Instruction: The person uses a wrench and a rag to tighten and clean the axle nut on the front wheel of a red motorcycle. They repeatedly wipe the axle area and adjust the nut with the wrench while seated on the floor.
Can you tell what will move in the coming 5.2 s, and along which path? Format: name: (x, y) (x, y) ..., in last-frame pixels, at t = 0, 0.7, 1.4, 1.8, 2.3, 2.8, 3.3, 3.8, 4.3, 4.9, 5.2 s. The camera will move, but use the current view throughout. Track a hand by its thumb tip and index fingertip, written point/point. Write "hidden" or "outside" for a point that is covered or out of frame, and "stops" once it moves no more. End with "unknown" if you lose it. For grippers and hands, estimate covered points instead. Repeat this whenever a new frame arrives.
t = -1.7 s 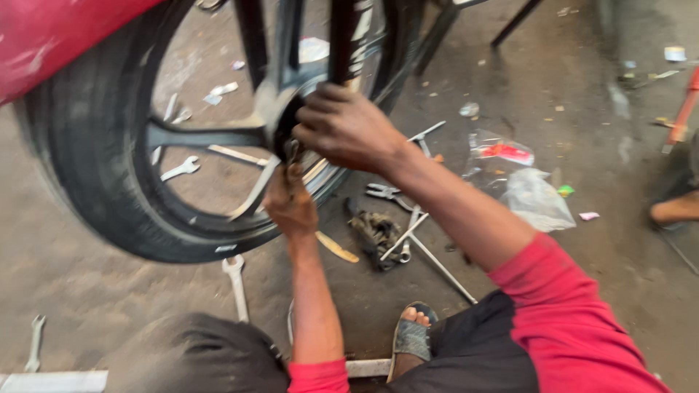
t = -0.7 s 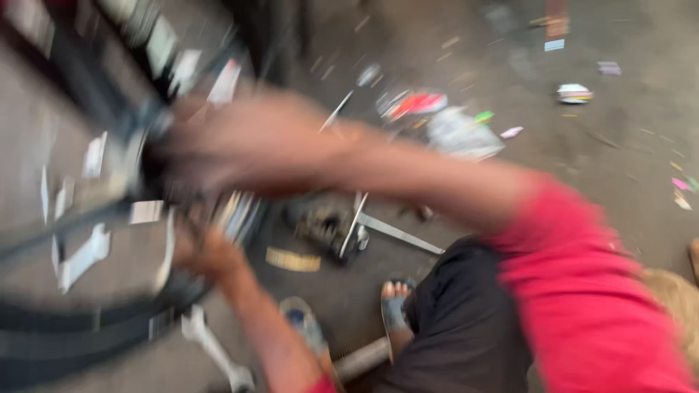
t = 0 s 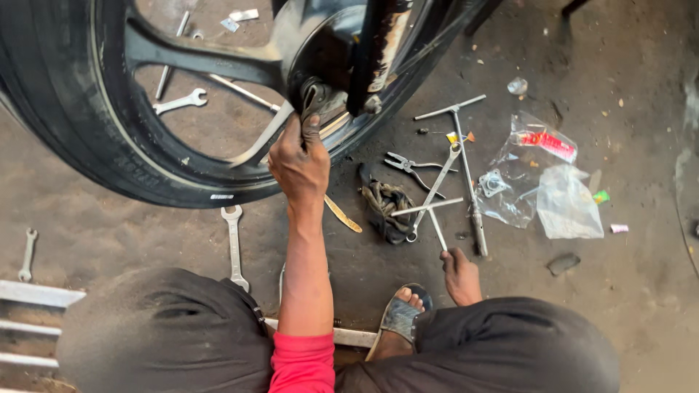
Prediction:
slim T-handle socket wrench: (439, 234) (406, 180) (394, 168) (419, 177) (369, 165) (410, 214) (376, 178) (455, 239) (456, 220) (460, 235) (460, 235)
left hand: (312, 112)/(310, 117) (316, 107)/(312, 128) (314, 110)/(310, 114) (316, 110)/(311, 126) (314, 112)/(316, 125) (317, 114)/(316, 131) (320, 111)/(324, 123) (309, 121)/(287, 100) (305, 69)/(323, 60) (301, 98)/(327, 80) (305, 97)/(329, 71)
right hand: (443, 254)/(444, 255) (391, 173)/(389, 177) (388, 183)/(376, 187) (379, 190)/(372, 199) (369, 185)/(366, 179) (375, 199)/(369, 196) (366, 188)/(363, 181) (446, 237)/(457, 238) (445, 217)/(452, 193) (288, 141)/(290, 117) (293, 121)/(297, 99)

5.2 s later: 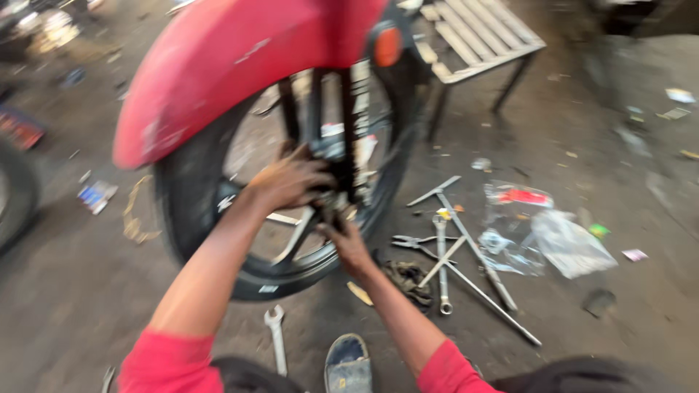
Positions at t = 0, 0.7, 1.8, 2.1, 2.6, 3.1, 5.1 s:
left hand: (318, 204)/(331, 184) (323, 200)/(295, 152) (316, 207)/(275, 147) (320, 202)/(280, 144) stops
right hand: (312, 220)/(313, 207) (323, 202)/(309, 220) (317, 203)/(307, 226) (322, 199)/(319, 218) (323, 201)/(320, 219) (318, 203)/(309, 226) unknown

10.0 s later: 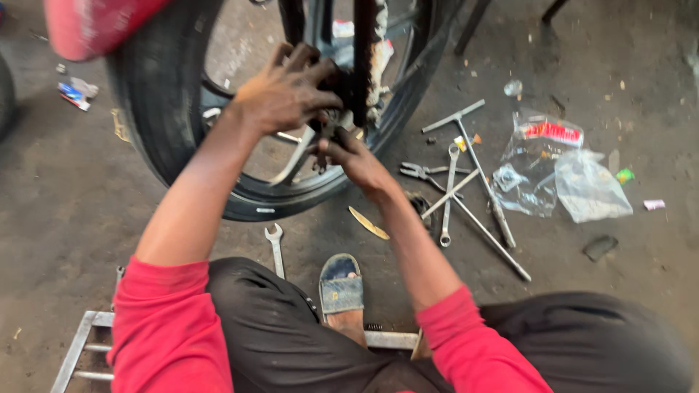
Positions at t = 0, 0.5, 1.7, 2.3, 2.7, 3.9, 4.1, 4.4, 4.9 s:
left hand: (319, 120)/(339, 108) (318, 126)/(333, 106) (322, 130)/(330, 106) (332, 123)/(288, 49) (330, 124)/(286, 36) (325, 139)/(286, 42) (321, 139)/(284, 49) (320, 127)/(289, 41) (304, 112)/(306, 64)
right hand: (319, 140)/(317, 132) (333, 129)/(325, 139) (334, 135)/(330, 136) (324, 136)/(316, 147) (322, 137)/(309, 142) (325, 141)/(325, 150) (321, 146)/(312, 149) (321, 138)/(321, 136) (323, 127)/(317, 125)

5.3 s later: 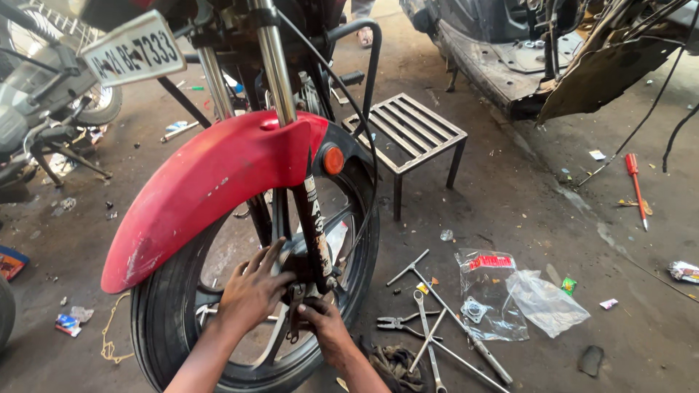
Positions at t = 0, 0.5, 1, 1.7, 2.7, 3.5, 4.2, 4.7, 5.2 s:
left hand: (281, 292)/(294, 273) (282, 298)/(298, 273) (281, 295)/(298, 276) (297, 310)/(301, 279) (300, 308)/(310, 289) (293, 304)/(304, 292) (299, 310)/(302, 296) (296, 309)/(301, 296) (288, 308)/(300, 297)
right hand: (300, 305)/(294, 306) (302, 306)/(296, 306) (304, 306)/(296, 305) (306, 304)/(299, 306) (308, 319)/(299, 311) (314, 315)/(306, 315) (311, 317)/(303, 319) (306, 323)/(294, 323) (305, 321)/(299, 320)

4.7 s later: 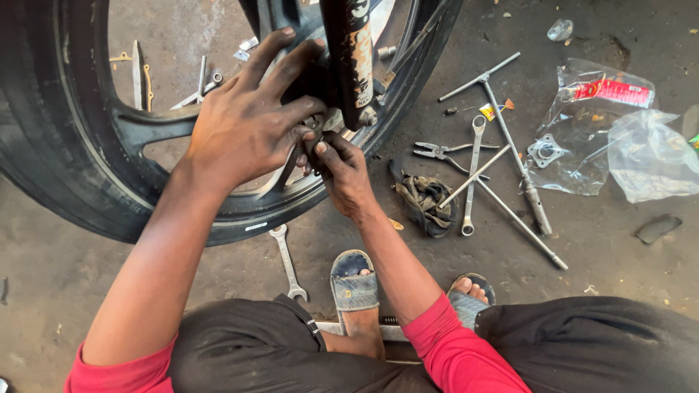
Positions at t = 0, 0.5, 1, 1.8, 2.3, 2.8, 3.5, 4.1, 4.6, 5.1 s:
metal drum brake lever arm: (312, 142) (312, 140) (309, 143) (303, 136) (313, 135) (319, 141) (324, 126) (322, 130) (318, 130) (324, 126)
left hand: (306, 133)/(314, 114) (294, 129)/(312, 116) (292, 119)/(313, 115) (316, 152)/(300, 147) (315, 130)/(324, 137) (323, 137)/(335, 139) (322, 142)/(311, 131) (316, 146)/(310, 140) (315, 141)/(308, 136) (324, 140)/(313, 132)
right hand: (321, 145)/(306, 139) (321, 143)/(312, 137) (317, 149)/(307, 146) (316, 145)/(322, 139) (343, 164)/(352, 136) unknown

